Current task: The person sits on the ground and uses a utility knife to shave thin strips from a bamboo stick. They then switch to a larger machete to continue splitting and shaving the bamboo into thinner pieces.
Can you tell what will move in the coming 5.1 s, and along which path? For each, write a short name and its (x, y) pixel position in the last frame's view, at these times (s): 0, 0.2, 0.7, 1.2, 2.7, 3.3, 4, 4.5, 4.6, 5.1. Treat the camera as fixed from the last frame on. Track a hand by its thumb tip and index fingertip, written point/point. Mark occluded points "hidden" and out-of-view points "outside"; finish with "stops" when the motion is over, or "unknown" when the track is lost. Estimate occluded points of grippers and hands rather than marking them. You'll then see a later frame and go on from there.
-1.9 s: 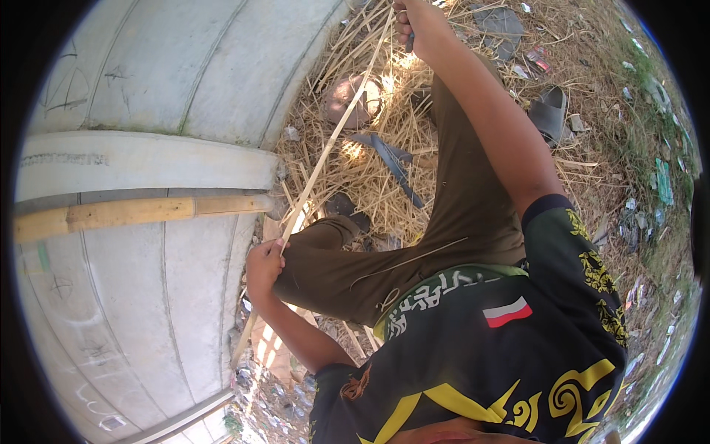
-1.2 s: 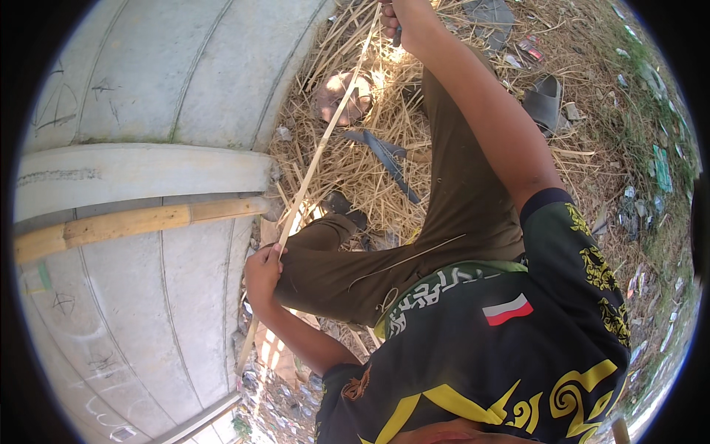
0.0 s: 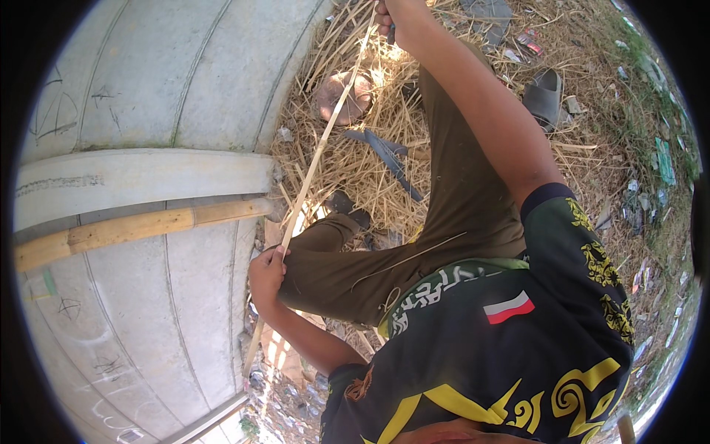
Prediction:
long thin bamboo strip: (308, 179) (309, 178) (291, 179) (367, 173) (390, 221) (296, 301) (394, 214) (302, 297) (297, 295) (403, 204)
blue utility knife: (390, 28) (391, 28) (372, 2) outside (464, 128) (492, 116) (466, 129) (486, 120) (486, 119) (457, 151)
left hand: (280, 248)/(287, 255) (280, 247)/(287, 255) (291, 264)/(297, 262) (356, 288)/(354, 287) (387, 232)/(382, 239) (310, 340)/(316, 347) (396, 220)/(385, 234) (305, 331)/(310, 341) (308, 330)/(315, 340) (408, 207)/(396, 223)
right hand: outside/(376, 1) outside/(377, 1) (345, 3)/(368, 25) (385, 4)/(398, 19) (462, 139)/(483, 139) (494, 125)/(495, 127) (464, 142)/(485, 143) (488, 128)/(500, 144) (485, 132)/(497, 145) (459, 168)/(483, 161)

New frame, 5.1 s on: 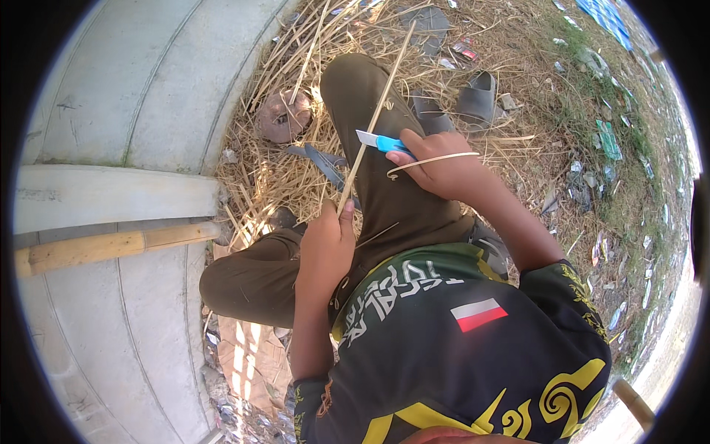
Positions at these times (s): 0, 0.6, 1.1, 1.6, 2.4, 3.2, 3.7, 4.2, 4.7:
long thin bamboo strip: (343, 202) (342, 240) (296, 311) (204, 237) (231, 216) (238, 218) (241, 218) (310, 174) (322, 202)
blue utility knife: (390, 144) (392, 152) (419, 130) (421, 129) (439, 136) (437, 136) (429, 121) (387, 116) (387, 113)
left hand: (348, 203)/(338, 222) (342, 261)/(332, 274) (311, 337)/(311, 339) (216, 201)/(211, 217) (256, 162)/(249, 170) (261, 158)/(254, 168) (268, 149)/(258, 160) (314, 180)/(304, 197) (319, 209)/(311, 216)
right hand: (393, 159)/(417, 152) (392, 164)/(418, 159) (415, 141)/(429, 143) (416, 138)/(425, 134) (432, 142)/(434, 133) (430, 143)/(433, 134) (422, 129)/(429, 131) (385, 125)/(408, 131) (384, 123)/(410, 130)

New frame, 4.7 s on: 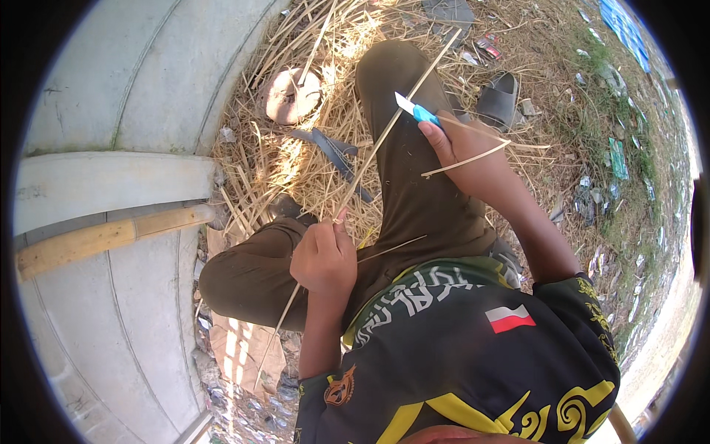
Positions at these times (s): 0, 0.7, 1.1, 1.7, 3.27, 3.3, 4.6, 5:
long thin bamboo strip: (343, 208) (340, 266) (293, 301) (365, 212) (333, 266) (332, 266) (388, 179) (389, 218)
blue utility knife: (425, 115) (430, 128) (461, 111) (433, 127) (451, 123) (452, 122) (420, 153) (434, 154)
left hand: (339, 214)/(330, 222) (326, 306)/(316, 313) (294, 337)/(293, 345) (364, 223)/(356, 244) (341, 278)/(337, 295) (341, 273)/(336, 290) (395, 178)/(389, 208) (393, 228)/(389, 255)
right hand: (422, 127)/(445, 136) (428, 143)/(449, 136) (459, 122)/(466, 136) (434, 140)/(450, 145) (448, 134)/(458, 145) (449, 135)/(459, 145) (415, 168)/(444, 159) (428, 166)/(456, 158)

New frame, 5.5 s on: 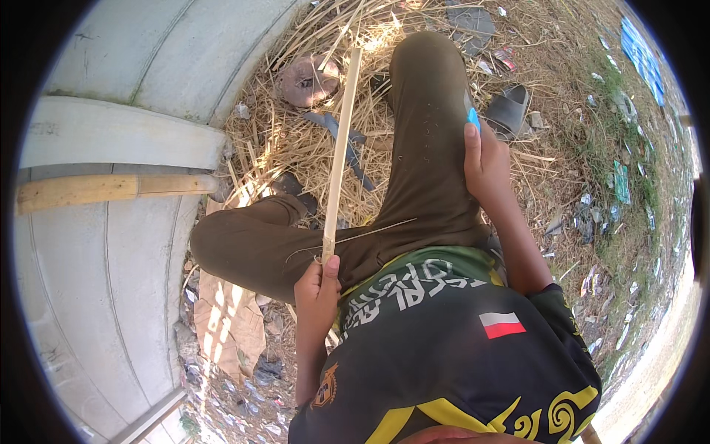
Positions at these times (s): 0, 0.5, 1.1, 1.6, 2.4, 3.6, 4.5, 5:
long thin bamboo strip: (330, 239) (360, 196) (391, 154) (345, 262) (333, 163) (220, 180) stops
blue utility knife: (474, 119) (441, 123) (427, 125) (468, 112) outside outside stops
left hand: (332, 256)/(337, 278) (367, 203)/(370, 217) (397, 160)/(388, 170) (342, 277)/(348, 292) (316, 256)/(329, 264) (214, 186)/(217, 197) stops
right hand: (466, 125)/(469, 139) (436, 133)/(453, 140) (425, 135)/(448, 141) (460, 120)/(474, 141) outside outside stops

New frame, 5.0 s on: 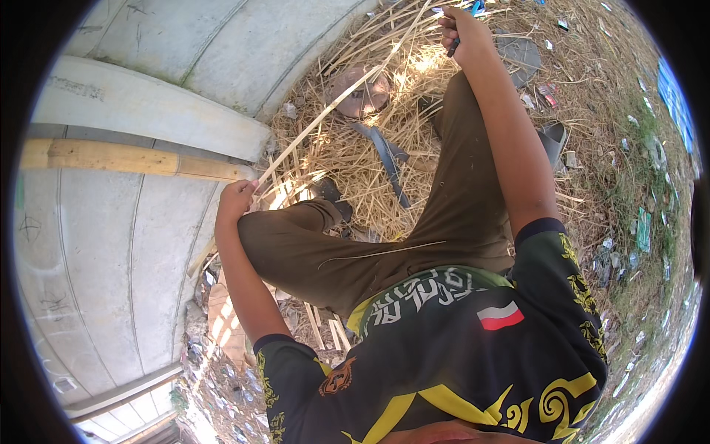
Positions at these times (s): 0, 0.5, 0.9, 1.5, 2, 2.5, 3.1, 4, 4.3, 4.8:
long thin bamboo strip: (267, 173) (267, 174) (269, 174) (295, 34) hidden hidden hidden hidden hidden hidden
blue utility knife: (470, 14) (470, 15) (469, 16) (468, 9) (473, 30) (504, 40) (504, 30) (509, 31) (514, 31) (516, 37)
flat bamboo strip: hidden hidden hidden hidden hidden (316, 252) (318, 298) (312, 327) (314, 282) (314, 282)
left hand: (256, 182)/(258, 192) (256, 182)/(257, 193) (256, 184)/(258, 193) (274, 18)/(260, 4) (210, 189)/(213, 177) (349, 290)/(329, 293) (321, 300)/(323, 301) (317, 340)/(323, 344) (317, 327)/(316, 330) (318, 309)/(310, 307)
right hand: (448, 10)/(444, 13) (448, 10)/(449, 19) (451, 10)/(447, 19) (439, 7)/(438, 12) (459, 8)/(459, 13) (496, 14)/(503, 22) (494, 9)/(502, 17) (500, 11)/(509, 18) stops

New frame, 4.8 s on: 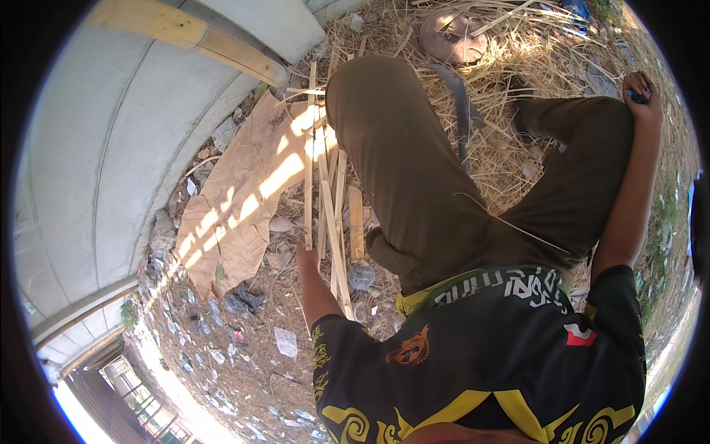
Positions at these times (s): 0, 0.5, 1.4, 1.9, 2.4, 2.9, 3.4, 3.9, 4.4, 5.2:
blue utility knife: (639, 95) (640, 92) (640, 89) (636, 85) (637, 86) (642, 90) (640, 89) (641, 91) (636, 87) (489, 121)
flat bamboo strip: (309, 166) (293, 200) (311, 248) (305, 247) (305, 247) (305, 247) (302, 235) (319, 239) (317, 250) outside
flat bamboo strip: (331, 220) (331, 220) (331, 220) (339, 192) (344, 187) (344, 187) (344, 187) (344, 187) (344, 187) hidden
left hand: (313, 247)/(303, 242) (289, 270)/(284, 270) (317, 262)/(305, 262) (342, 264)/(331, 266) (318, 263)/(319, 268) (330, 236)/(310, 231) (327, 237)/(321, 237) (338, 238)/(333, 235) (323, 245)/(328, 246) outside/(275, 0)
right hand: (639, 71)/(645, 84) (640, 67)/(646, 81) (641, 66)/(646, 79) (638, 64)/(644, 77) (638, 66)/(644, 79) (641, 68)/(647, 79) (638, 65)/(646, 78) (641, 67)/(648, 80) (639, 66)/(645, 78) (499, 137)/(509, 133)

